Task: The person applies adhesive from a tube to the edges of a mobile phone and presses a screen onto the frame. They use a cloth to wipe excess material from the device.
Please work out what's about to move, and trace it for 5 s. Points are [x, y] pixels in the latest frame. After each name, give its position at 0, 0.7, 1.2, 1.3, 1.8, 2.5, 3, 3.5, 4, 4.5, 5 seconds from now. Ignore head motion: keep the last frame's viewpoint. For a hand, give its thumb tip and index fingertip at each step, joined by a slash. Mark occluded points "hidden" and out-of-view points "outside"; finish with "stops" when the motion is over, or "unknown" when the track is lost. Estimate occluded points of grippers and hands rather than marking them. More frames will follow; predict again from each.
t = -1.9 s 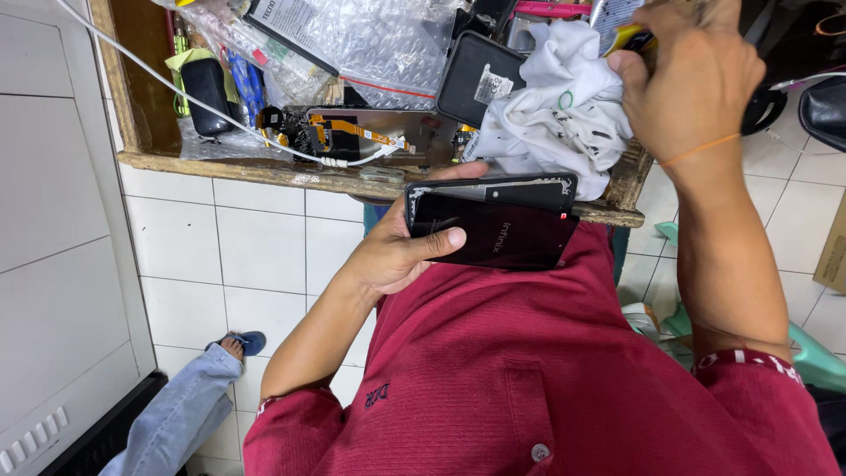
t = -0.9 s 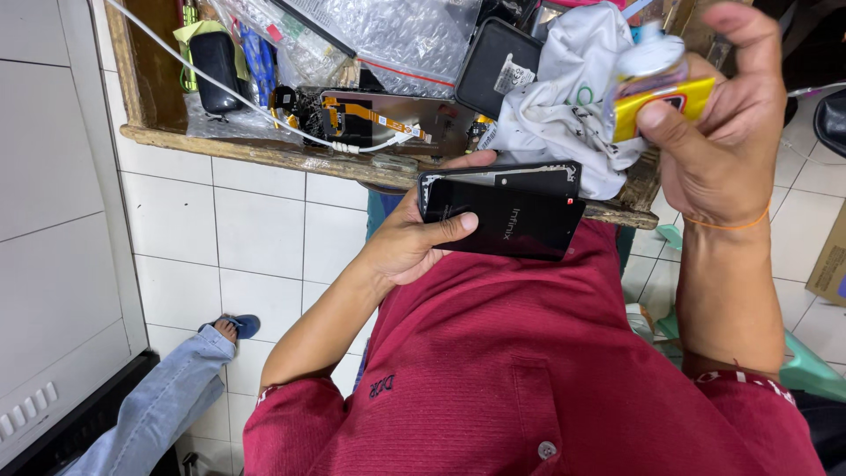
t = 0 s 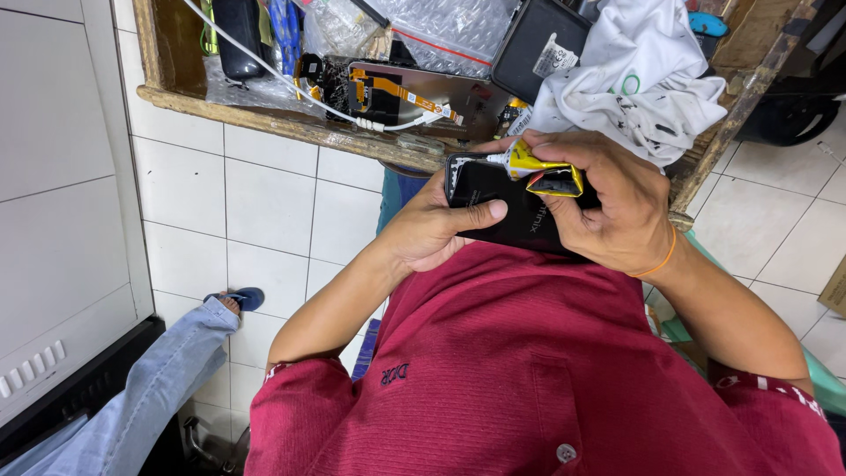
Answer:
black smartphone with loose screen: [518, 208] [516, 210] [515, 210] [516, 210] [515, 208] [516, 204] [518, 204] [498, 228] stops
yellow glue tube: [545, 169] [529, 174] [528, 180] [530, 181] [542, 183] [561, 185] [582, 185] [570, 188] [543, 185] [546, 189] [562, 192]
left hand: [503, 212]/[514, 143] [501, 212]/[509, 145] [503, 212]/[514, 145] [503, 213]/[516, 146] [504, 214]/[521, 143] [506, 215]/[521, 146] [505, 214]/[520, 144] [470, 231]/[487, 166] stops
right hand: [539, 182]/[547, 146] [529, 182]/[531, 153] [537, 175]/[536, 157] [538, 175]/[537, 158] [552, 182]/[552, 162] [569, 184]/[572, 165] [585, 180]/[594, 171] [557, 196]/[570, 164] [538, 195]/[545, 162] [550, 194]/[553, 168] [570, 198]/[569, 172]

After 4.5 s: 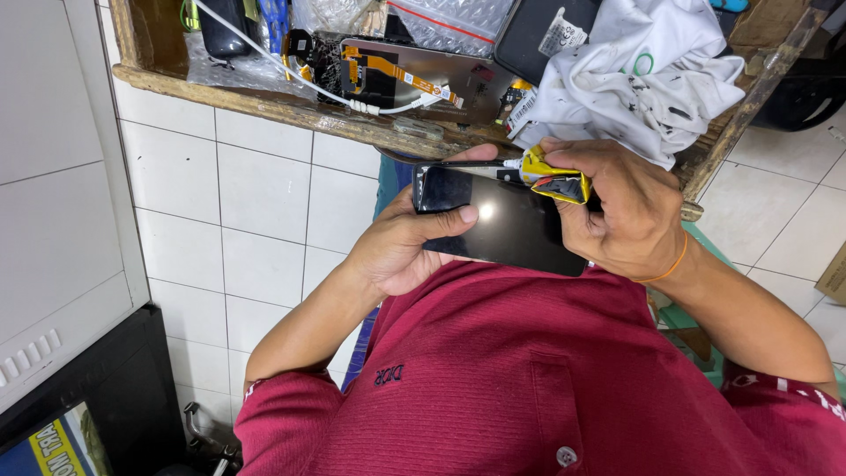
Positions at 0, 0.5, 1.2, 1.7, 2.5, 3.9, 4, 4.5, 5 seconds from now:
black smartphone with loose screen: [502, 217] [502, 216] [504, 215] [506, 214] [507, 210] [519, 206] [514, 191] [530, 178] [480, 181]
yellow glue tube: [554, 176] [571, 179] [596, 182] [616, 180] [646, 182] [713, 83] [675, 59] stops
left hand: [473, 217]/[490, 148] [475, 217]/[492, 149] [477, 219]/[493, 148] [476, 219]/[491, 147] [479, 219]/[492, 149] [469, 237]/[497, 130] [464, 230]/[489, 115] [510, 227]/[536, 103] [548, 293]/[503, 58]
right hand: [557, 181]/[562, 153] [579, 185]/[580, 157] [606, 185]/[610, 165] [626, 183]/[629, 164] [652, 188]/[664, 172] [687, 95]/[726, 21] [730, 79]/outside [549, 210]/[610, 142] [497, 244]/[563, 136]

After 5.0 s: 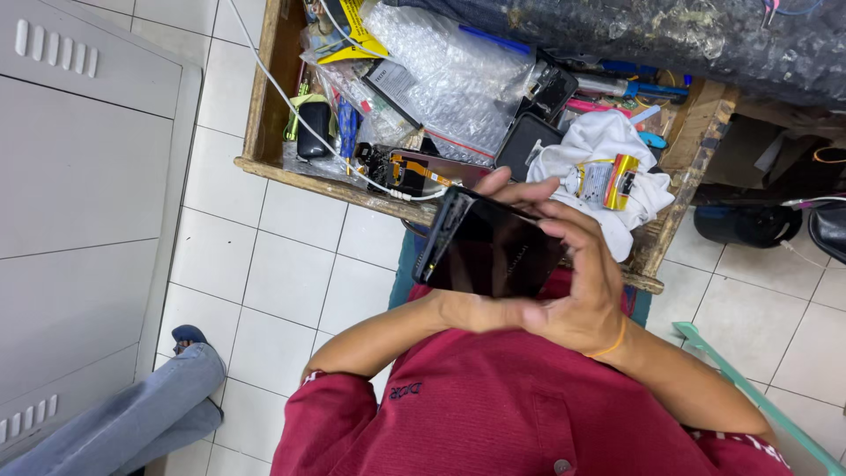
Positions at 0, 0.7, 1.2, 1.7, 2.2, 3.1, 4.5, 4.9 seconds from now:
black smartphone with loose screen: [492, 246] [436, 242] [428, 290] [428, 292] [429, 296] [427, 295] [426, 291] [415, 261]
yellow glue tube: [604, 182] [612, 184] [576, 208] [516, 211] [483, 233] [481, 244] [527, 267] [538, 220]
left hand: [539, 321]/[506, 171] [463, 269]/[480, 210] [439, 296]/[475, 284] [446, 294]/[475, 289] [453, 295]/[475, 295] [453, 295]/[474, 295] [445, 297]/[469, 290] [406, 272]/[462, 235]
right hand: [504, 300]/[547, 220] [610, 195]/[640, 165] [570, 211]/[585, 192] [500, 233]/[514, 197] [472, 242]/[478, 214] [483, 245]/[482, 229] [511, 274]/[530, 266] [527, 240]/[532, 212]

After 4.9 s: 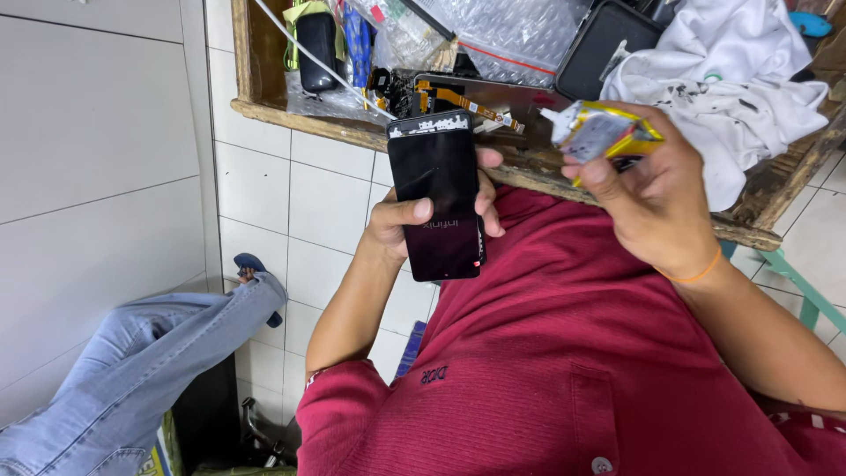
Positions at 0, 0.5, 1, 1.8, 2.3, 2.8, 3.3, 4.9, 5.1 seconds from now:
black smartphone with loose screen: [436, 197] [440, 204] [449, 206] [456, 207] [458, 208] [455, 204] [432, 211] [470, 197] [489, 275]
yellow glue tube: [605, 134] [562, 165] [543, 167] [546, 172] [548, 177] [553, 181] [597, 198] [564, 357] [564, 357]
left hand: [425, 214]/[497, 157] [443, 255]/[496, 161] [469, 274]/[495, 172] [484, 274]/[496, 179] [490, 275]/[500, 208] [479, 272]/[497, 166] [409, 274]/[493, 134] [496, 249]/[510, 208] [550, 261]/[573, 231]
right hand: [586, 163]/[595, 120] [540, 179]/[569, 152] [521, 179]/[549, 155] [522, 180]/[556, 164] [520, 182]/[556, 171] [528, 189]/[555, 180] [588, 205]/[625, 173] unknown

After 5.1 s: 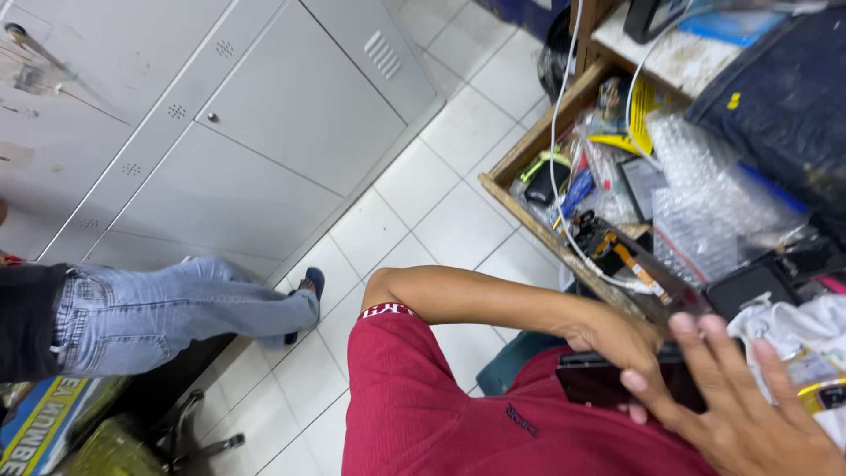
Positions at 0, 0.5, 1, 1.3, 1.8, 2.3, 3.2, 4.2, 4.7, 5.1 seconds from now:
black smartphone with loose screen: [628, 378] [645, 373] [770, 368] [819, 366] [737, 339] [699, 318] [647, 305] [655, 306] [642, 301] [639, 309]
yellow glue tube: [817, 387] [817, 387] [817, 387] [817, 387] [817, 387] [817, 387] [817, 387] [818, 382] outside outside
left hand: [673, 407]/[694, 404] [691, 419]/[698, 436] [657, 331]/[695, 296] [651, 340]/[677, 308] [632, 275]/[700, 238] [664, 302]/[706, 251] [571, 259]/[638, 235] [577, 248]/[648, 234] [570, 247]/[641, 228] [553, 253]/[631, 230]
right hand: [678, 407]/[642, 361] [681, 405]/[655, 353] [778, 393]/outside [843, 397]/outside [689, 365]/[779, 327] [655, 360]/[761, 308] [843, 392]/outside [823, 372]/outside outside outside

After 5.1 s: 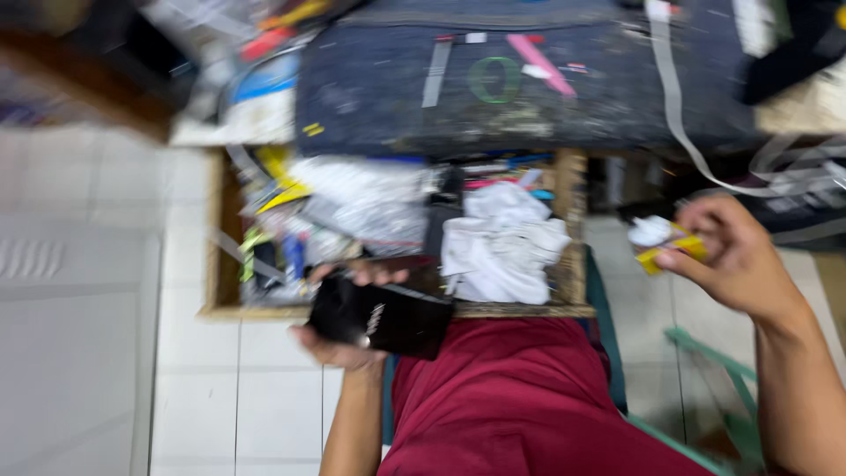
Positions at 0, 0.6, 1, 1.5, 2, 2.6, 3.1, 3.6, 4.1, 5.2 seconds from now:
black smartphone with loose screen: [381, 315] [397, 297] [416, 292] [413, 293] [414, 292] [414, 291] [413, 291] [415, 291] [418, 291] [427, 289]
yellow glue tube: [668, 243] [716, 304] [513, 265] [463, 272] [454, 268] [454, 269] [452, 272] [458, 276] [470, 282] [508, 296]
left hand: [288, 328]/[328, 266] [314, 303]/[355, 252] [335, 291]/[381, 243] [343, 294]/[386, 249] [344, 291]/[389, 246] [345, 291]/[390, 247] [346, 292]/[390, 247] [346, 292]/[392, 249] stops
right hand: [666, 260]/[680, 231] [705, 336]/[708, 306] [505, 279]/[511, 255] [461, 284]/[468, 261] [455, 284]/[459, 258] [454, 285]/[459, 260] [459, 284]/[458, 264] [469, 289]/[465, 270] [481, 295]/[476, 277] [512, 315]/[510, 296]

